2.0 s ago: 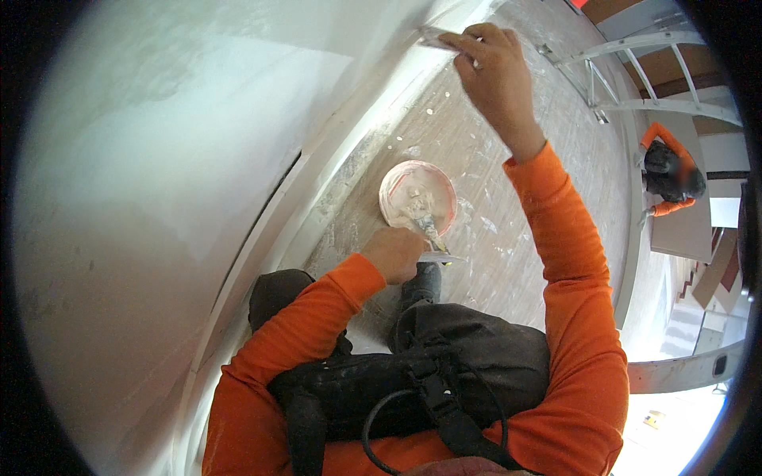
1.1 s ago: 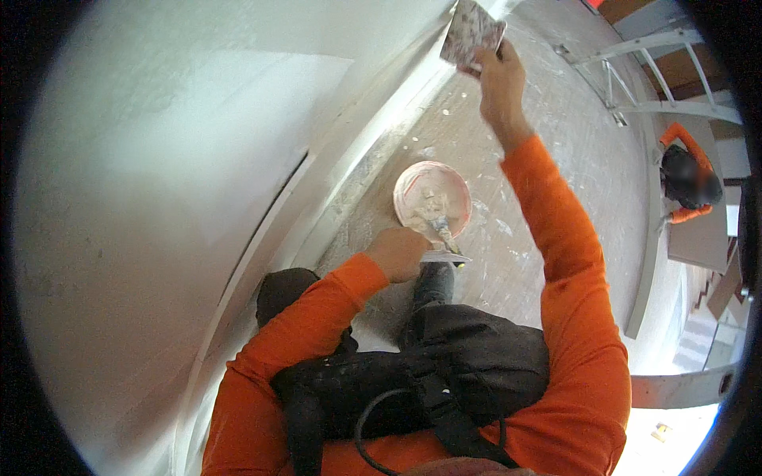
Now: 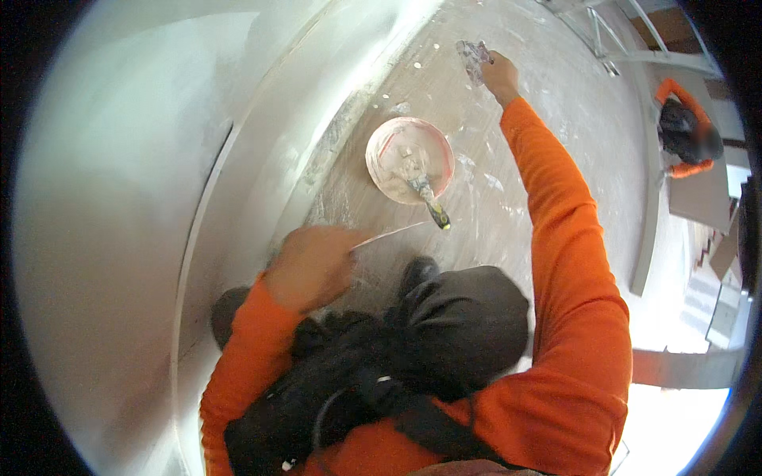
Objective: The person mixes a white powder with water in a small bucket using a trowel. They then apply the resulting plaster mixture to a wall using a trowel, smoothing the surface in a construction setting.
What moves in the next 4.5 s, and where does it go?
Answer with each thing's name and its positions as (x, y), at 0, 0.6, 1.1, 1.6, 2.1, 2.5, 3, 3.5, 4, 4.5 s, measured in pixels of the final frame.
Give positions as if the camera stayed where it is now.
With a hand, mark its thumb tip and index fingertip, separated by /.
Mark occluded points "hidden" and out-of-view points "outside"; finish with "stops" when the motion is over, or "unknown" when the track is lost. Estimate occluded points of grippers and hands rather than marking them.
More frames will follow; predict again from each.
small plaster-smeared scraper: (473, 59) (433, 45) (388, 99) (427, 177) (401, 179) (393, 123) (259, 163) (230, 205) (227, 192) (203, 220)
wide pink-red scraper: (383, 236) (328, 258) (332, 240) (360, 225) (371, 220) (347, 239) (303, 286) (304, 281) stops
left hand: (347, 259)/(357, 245) (304, 289)/(312, 262) (312, 259)/(305, 256) (349, 225)/(342, 222) (364, 223)/(359, 222) (323, 261)/(321, 256) (276, 308)/(277, 300) (280, 300)/(279, 291) stops
right hand: (482, 61)/(483, 58) (437, 46)/(439, 41) (405, 97)/(399, 91) (427, 169)/(430, 165) (402, 168)/(401, 166) (415, 128)/(401, 113) (286, 195)/(245, 201) (285, 235)/(236, 224) (281, 222)/(234, 210) (263, 237)/(213, 227)

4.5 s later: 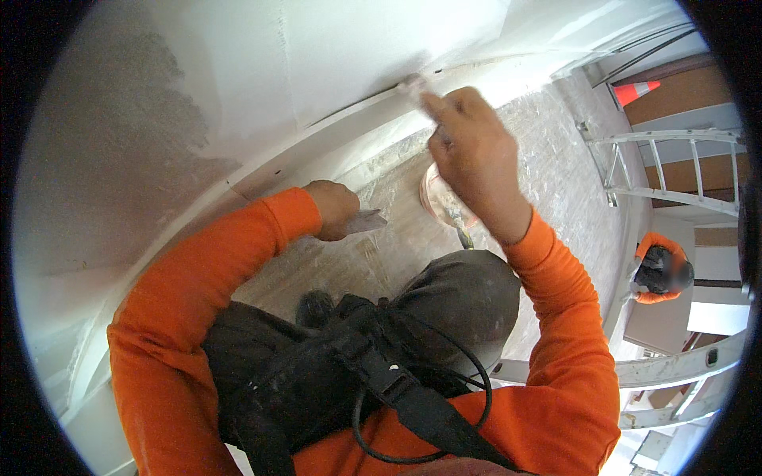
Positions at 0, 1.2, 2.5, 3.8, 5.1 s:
small plaster-smeared scraper: (417, 93) (416, 118) (518, 75) (491, 80) (515, 87)
right hand: (441, 133)/(428, 100) (456, 145)/(435, 112) (529, 100)/(524, 74) (505, 109)/(495, 80) (517, 113)/(522, 88)

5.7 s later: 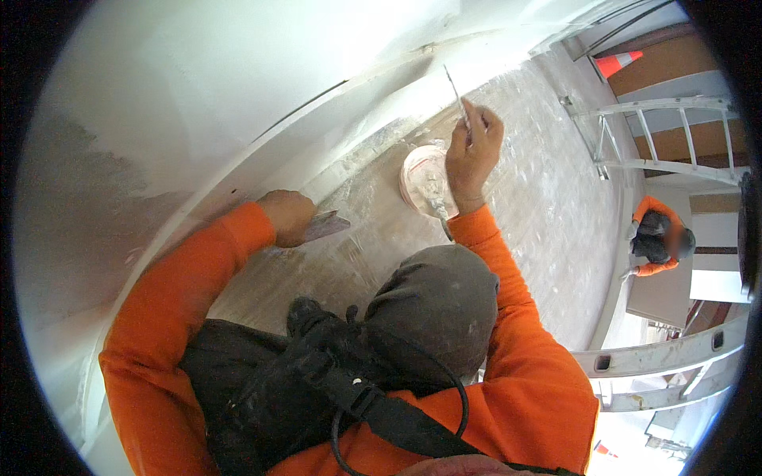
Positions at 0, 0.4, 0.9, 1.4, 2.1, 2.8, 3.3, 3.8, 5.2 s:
small plaster-smeared scraper: (457, 98) (396, 97) (420, 75) (374, 108) (443, 81) (511, 70) (406, 54) (466, 50) (422, 177)
wide pink-red scraper: (324, 226) (324, 227) (326, 226) (329, 228) (327, 226) (323, 230) (317, 229) (314, 232) (358, 165)
left hand: (295, 234)/(292, 228) (294, 233)/(291, 229) (294, 233)/(291, 228) (296, 233)/(296, 229) (295, 233)/(293, 228) (297, 236)/(292, 231) (287, 234)/(290, 229) (287, 239)/(291, 232) (337, 162)/(343, 165)
right hand: (458, 121)/(463, 105) (427, 123)/(412, 102) (449, 111)/(439, 86) (422, 120)/(398, 104) (459, 95)/(444, 77) (517, 94)/(519, 85) (410, 91)/(422, 63) (460, 80)/(466, 55) (442, 176)/(431, 160)

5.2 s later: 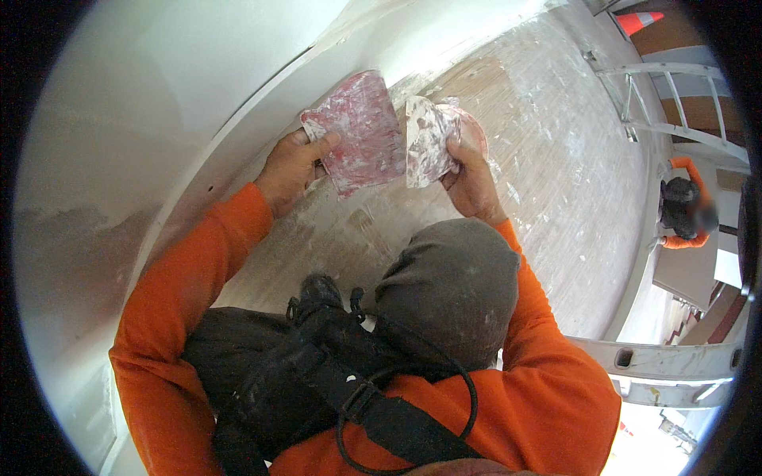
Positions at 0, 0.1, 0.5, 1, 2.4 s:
small plaster-smeared scraper: (433, 140) (442, 141) (454, 110) (442, 111) (448, 116)
wide pink-red scraper: (358, 133) (367, 129) (409, 183) (430, 190) (520, 97)
left hand: (334, 133)/(343, 134) (343, 132)/(350, 131) (387, 177)/(386, 164) (414, 187)/(412, 173) (426, 154)/(422, 135)
right hand: (455, 139)/(443, 121) (461, 150)/(456, 131) (471, 131)/(464, 117) (466, 140)/(453, 134) (548, 113)/(541, 94)

